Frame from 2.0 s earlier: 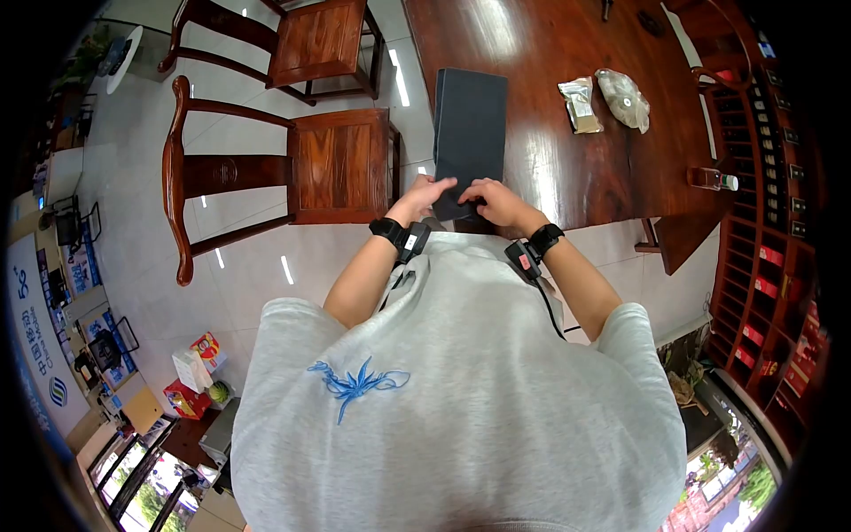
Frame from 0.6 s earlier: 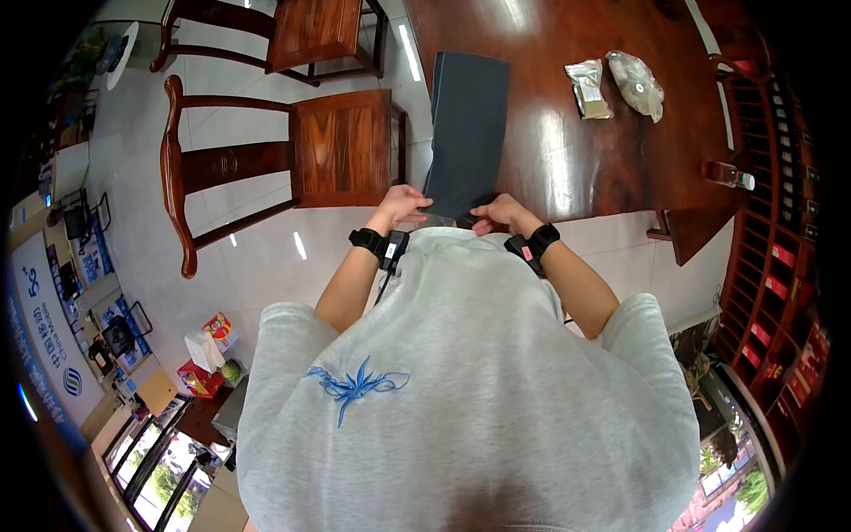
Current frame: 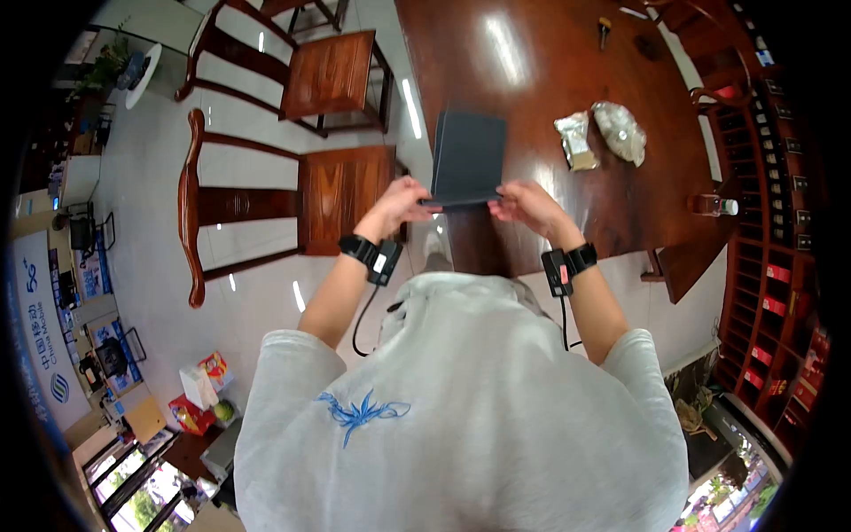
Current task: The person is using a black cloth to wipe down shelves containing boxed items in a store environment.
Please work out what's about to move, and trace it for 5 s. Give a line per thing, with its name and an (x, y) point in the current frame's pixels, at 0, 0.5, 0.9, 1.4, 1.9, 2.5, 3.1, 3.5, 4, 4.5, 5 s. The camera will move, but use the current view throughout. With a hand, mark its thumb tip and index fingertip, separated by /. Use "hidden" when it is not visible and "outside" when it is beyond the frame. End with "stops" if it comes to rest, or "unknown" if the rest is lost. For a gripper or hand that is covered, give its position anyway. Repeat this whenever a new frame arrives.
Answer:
black cloth: (468, 162) outside (488, 131) (484, 161) (474, 170) stops
left hand: (427, 192)/(424, 189) outside (453, 192)/(445, 185) (452, 234)/(444, 232) (450, 234)/(445, 236) (443, 233)/(440, 235) (437, 233)/(435, 235) (439, 231)/(438, 233) stops
right hand: (501, 188)/(497, 193) outside/(552, 7) (518, 194)/(515, 198) (508, 179)/(513, 183) (469, 95)/(468, 84) (469, 80)/(469, 77) (467, 81)/(469, 80) (482, 73)/(480, 75) (472, 76)/(471, 76) (469, 79)/(469, 79) (498, 174)/(501, 170)

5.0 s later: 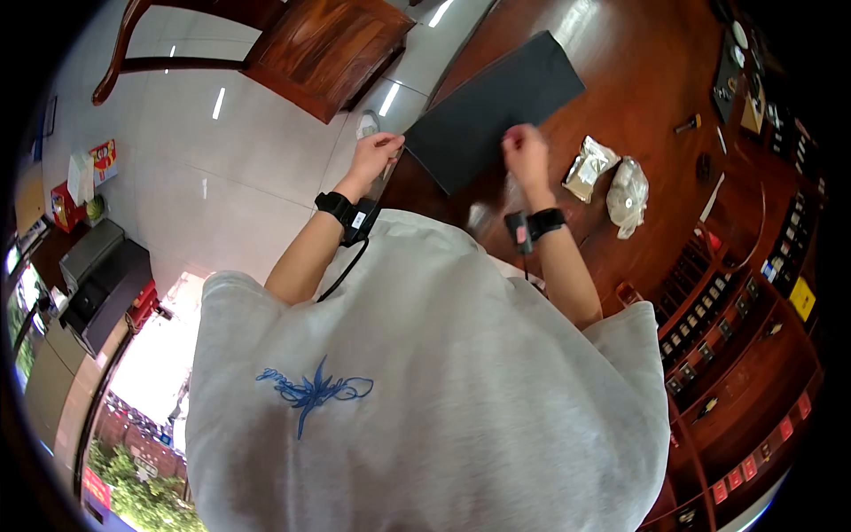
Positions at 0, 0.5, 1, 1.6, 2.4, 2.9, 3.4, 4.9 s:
black cloth: (491, 112) (501, 114) (495, 116) (488, 141) (725, 113) (539, 111) (471, 159) (511, 133)
left hand: (402, 139)/(404, 142) (407, 140)/(406, 141) (401, 147)/(397, 135) (397, 164)/(391, 166) unknown
right hand: (506, 137)/(511, 135) (451, 196)/(465, 201) (450, 203)/(457, 206) (447, 224)/(446, 230) (779, 189)/(771, 183) (498, 179)/(493, 186) (424, 245)/(426, 256) (558, 137)/(559, 136)

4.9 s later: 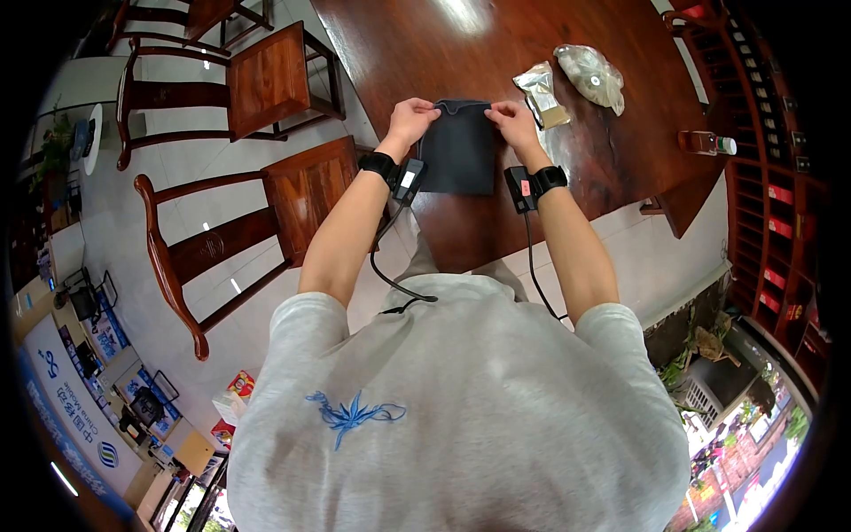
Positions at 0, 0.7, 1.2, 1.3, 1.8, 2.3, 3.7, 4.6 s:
black cloth: (460, 149) (454, 164) (451, 210) (452, 203) (454, 173) (453, 155) (454, 159) (461, 172)
left hand: (438, 112)/(432, 108) (415, 180)/(412, 171) (414, 286)/(416, 279) (412, 272)/(413, 266) (421, 152)/(418, 149) (416, 132)/(405, 125) (419, 189)/(416, 182) (435, 210)/(429, 205)
right hand: (486, 112)/(489, 109) (506, 176)/(507, 172) (496, 280)/(493, 275) (495, 272)/(492, 267) (497, 154)/(495, 149) (490, 135)/(494, 133) (485, 199)/(487, 200) (495, 208)/(498, 210)

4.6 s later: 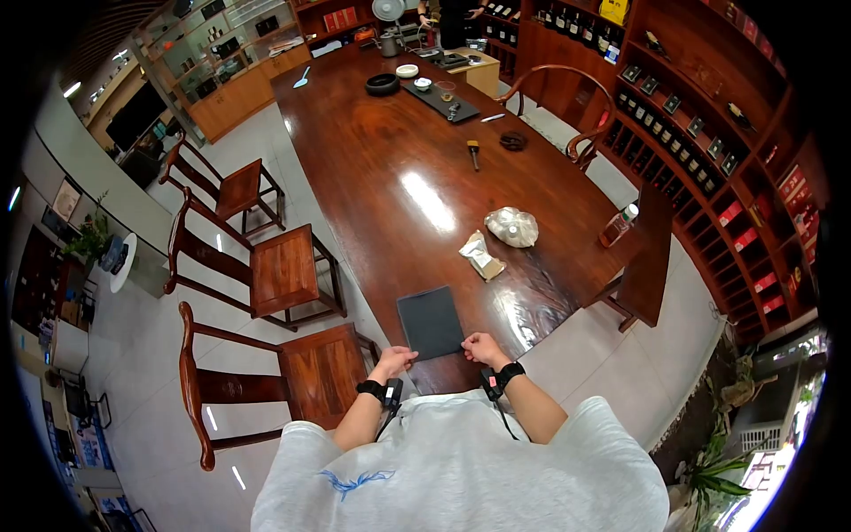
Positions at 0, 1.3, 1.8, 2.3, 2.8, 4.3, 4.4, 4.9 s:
black cloth: (431, 322) (435, 332) (436, 337) stops
left hand: (416, 352)/(412, 351) (418, 357)/(414, 361) (419, 364)/(417, 371) (413, 379)/(410, 363) (413, 373)/(415, 368) (410, 330)/(407, 328) (411, 331)/(405, 326) (413, 356)/(409, 355)
right hand: (461, 343)/(464, 345) (462, 352)/(468, 351) (465, 355)/(472, 349) (470, 369)/(464, 356) (468, 364)/(465, 359) (460, 323)/(461, 319) (460, 323)/(461, 319) (465, 347)/(470, 346)

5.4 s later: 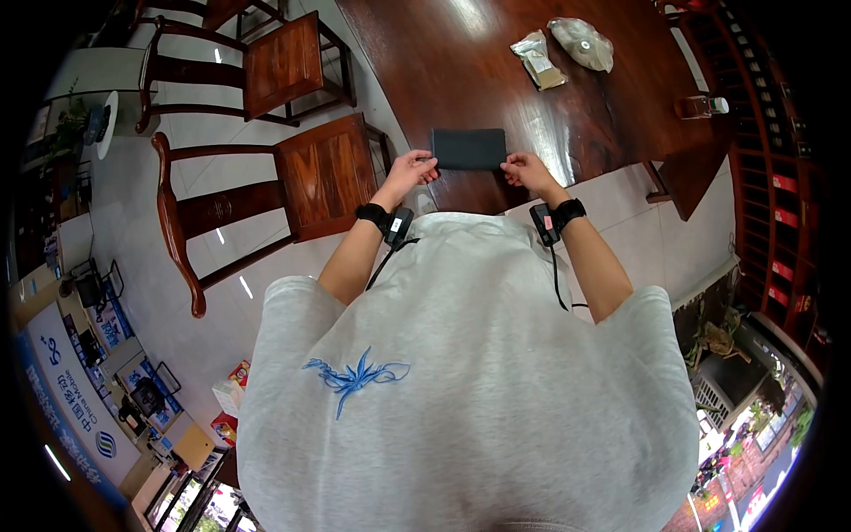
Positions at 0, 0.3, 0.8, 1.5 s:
left hand: (435, 160)/(434, 159) (435, 168)/(433, 172) (436, 159)/(426, 147) (445, 165)/(442, 141)
right hand: (501, 165)/(504, 166) (501, 169)/(504, 170) (500, 154)/(506, 145) (499, 160)/(500, 147)

